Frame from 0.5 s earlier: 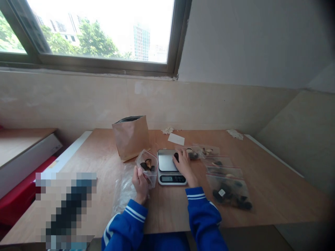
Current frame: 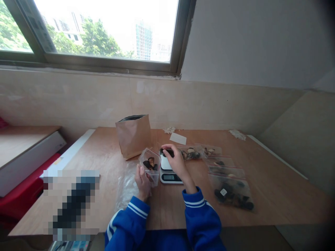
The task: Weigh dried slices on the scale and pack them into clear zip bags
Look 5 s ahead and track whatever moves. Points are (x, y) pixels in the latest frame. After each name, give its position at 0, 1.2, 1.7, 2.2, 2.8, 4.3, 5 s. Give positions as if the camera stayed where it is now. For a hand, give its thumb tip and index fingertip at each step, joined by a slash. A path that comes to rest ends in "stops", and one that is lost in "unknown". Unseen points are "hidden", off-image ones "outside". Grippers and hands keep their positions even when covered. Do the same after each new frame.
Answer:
clear zip bag: (150, 166) (154, 165) (161, 178) (162, 182) (162, 183) (163, 186) (163, 187)
left hand: (142, 166)/(144, 173) (154, 176)/(159, 180) (150, 171)/(153, 169) (148, 169)/(151, 171) (146, 171)/(149, 170) (149, 175)/(149, 175) (153, 178)/(152, 177)
right hand: (165, 150)/(162, 148) (162, 171)/(158, 162) (177, 175)/(168, 169) (178, 173)/(172, 169) (182, 174)/(176, 172) (178, 178)/(176, 177) (175, 178)/(174, 178)

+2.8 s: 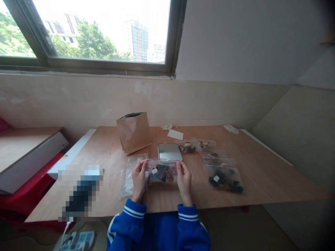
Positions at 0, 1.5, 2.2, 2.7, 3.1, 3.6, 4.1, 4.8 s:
clear zip bag: (161, 172) (162, 175) (162, 176) (162, 177) (162, 178) (160, 176) (157, 172) (191, 154)
left hand: (147, 162)/(149, 161) (149, 166)/(149, 166) (153, 167)/(152, 167) (155, 168)/(155, 169) (159, 169)/(162, 169) (155, 166)/(157, 167) (149, 162)/(150, 163) (151, 147)/(154, 146)
right hand: (178, 162)/(174, 162) (175, 167)/(174, 167) (173, 167)/(172, 168) (171, 169)/(169, 168) (164, 166)/(163, 171) (160, 165)/(161, 169) (164, 163)/(163, 168) (202, 142)/(201, 144)

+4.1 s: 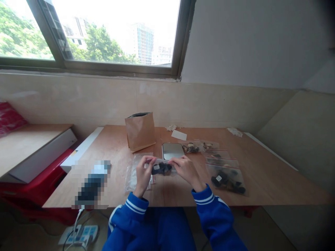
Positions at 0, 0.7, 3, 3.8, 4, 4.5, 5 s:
clear zip bag: (162, 167) (194, 154) (198, 152) stops
brown paper pouch: (140, 132) (140, 132) (150, 143) (151, 144) (151, 143) (151, 140) (157, 139)
left hand: (155, 159)/(156, 160) (157, 145)/(160, 143) (150, 150)/(150, 150) (150, 148)/(151, 147) (150, 146)/(151, 145) (149, 141)/(149, 140) (154, 138)/(154, 138)
right hand: (169, 160)/(167, 164) (206, 142)/(205, 145) (146, 153)/(143, 150) (146, 149)/(143, 148) (147, 149)/(145, 144) (152, 145)/(151, 144) (163, 138)/(162, 139)

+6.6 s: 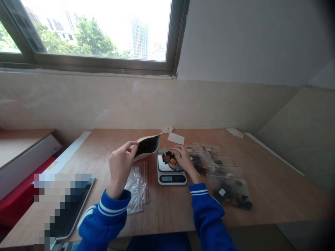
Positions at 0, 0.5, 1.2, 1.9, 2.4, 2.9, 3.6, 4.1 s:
brown paper pouch: (146, 148) (146, 148) (146, 149) (139, 154) (138, 157) (137, 154) (138, 149) (138, 149)
left hand: (137, 145)/(137, 144) (137, 146)/(137, 146) (138, 149)/(137, 148) (139, 172)/(143, 170) (135, 175)/(138, 171) (134, 170)/(135, 167) (132, 154)/(131, 151) (129, 152)/(129, 149)
right hand: (174, 150)/(169, 150) (172, 157)/(168, 157) (161, 158)/(157, 156) unknown

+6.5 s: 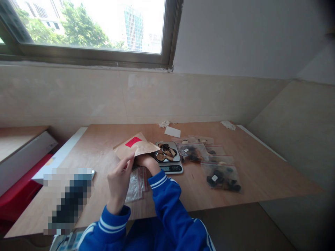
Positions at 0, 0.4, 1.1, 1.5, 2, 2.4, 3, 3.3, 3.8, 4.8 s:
brown paper pouch: (136, 146) (135, 147) (130, 137) (129, 136) (126, 135) stops
clear zip bag: hidden hidden (129, 181) (129, 181) (129, 181) (131, 180) (130, 183) (135, 175) (138, 172) (142, 161)
left hand: (132, 159)/(133, 155) (133, 156)/(133, 152) (120, 131)/(120, 129) (116, 125)/(116, 124) (109, 119)/(103, 119) (135, 167)/(133, 169) (139, 177)/(139, 182) (149, 177)/(149, 181) (150, 169)/(152, 175) (141, 154)/(139, 163)
right hand: (126, 151)/(126, 149) (138, 156)/(130, 157) (173, 142)/(173, 142) (189, 162)/(185, 160) (191, 171)/(187, 169) (190, 170)/(191, 178) (148, 182)/(146, 186) (148, 171)/(146, 172) (151, 164)/(152, 168) (167, 157)/(166, 151)

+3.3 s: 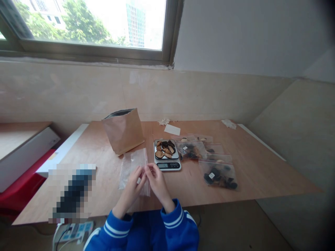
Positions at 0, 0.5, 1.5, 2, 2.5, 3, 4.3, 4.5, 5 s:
clear zip bag: (133, 171) (136, 168) (140, 158) (143, 158) (143, 156) (142, 155) (139, 155) (140, 156) (142, 157)
bunch of dried slices: hidden hidden (168, 151) (170, 144) (151, 151) (143, 155) hidden hidden hidden
bunch of dried slices: hidden hidden (165, 143) (165, 143) (165, 143) (166, 145) (139, 154) (140, 155) (142, 156)
left hand: (147, 173)/(147, 176) (148, 165)/(149, 171) (140, 151)/(137, 159) (145, 151)/(143, 159) (144, 150)/(146, 157) (141, 149)/(142, 158) (135, 150)/(137, 157) (136, 151)/(138, 158) (138, 151)/(140, 159)
right hand: (146, 167)/(144, 168) (149, 160)/(150, 164) (165, 154)/(165, 148) (167, 145)/(167, 145) (149, 144)/(148, 143) (165, 145)/(163, 143) (152, 144)/(152, 137) (153, 151)/(154, 142) (157, 145)/(160, 146)

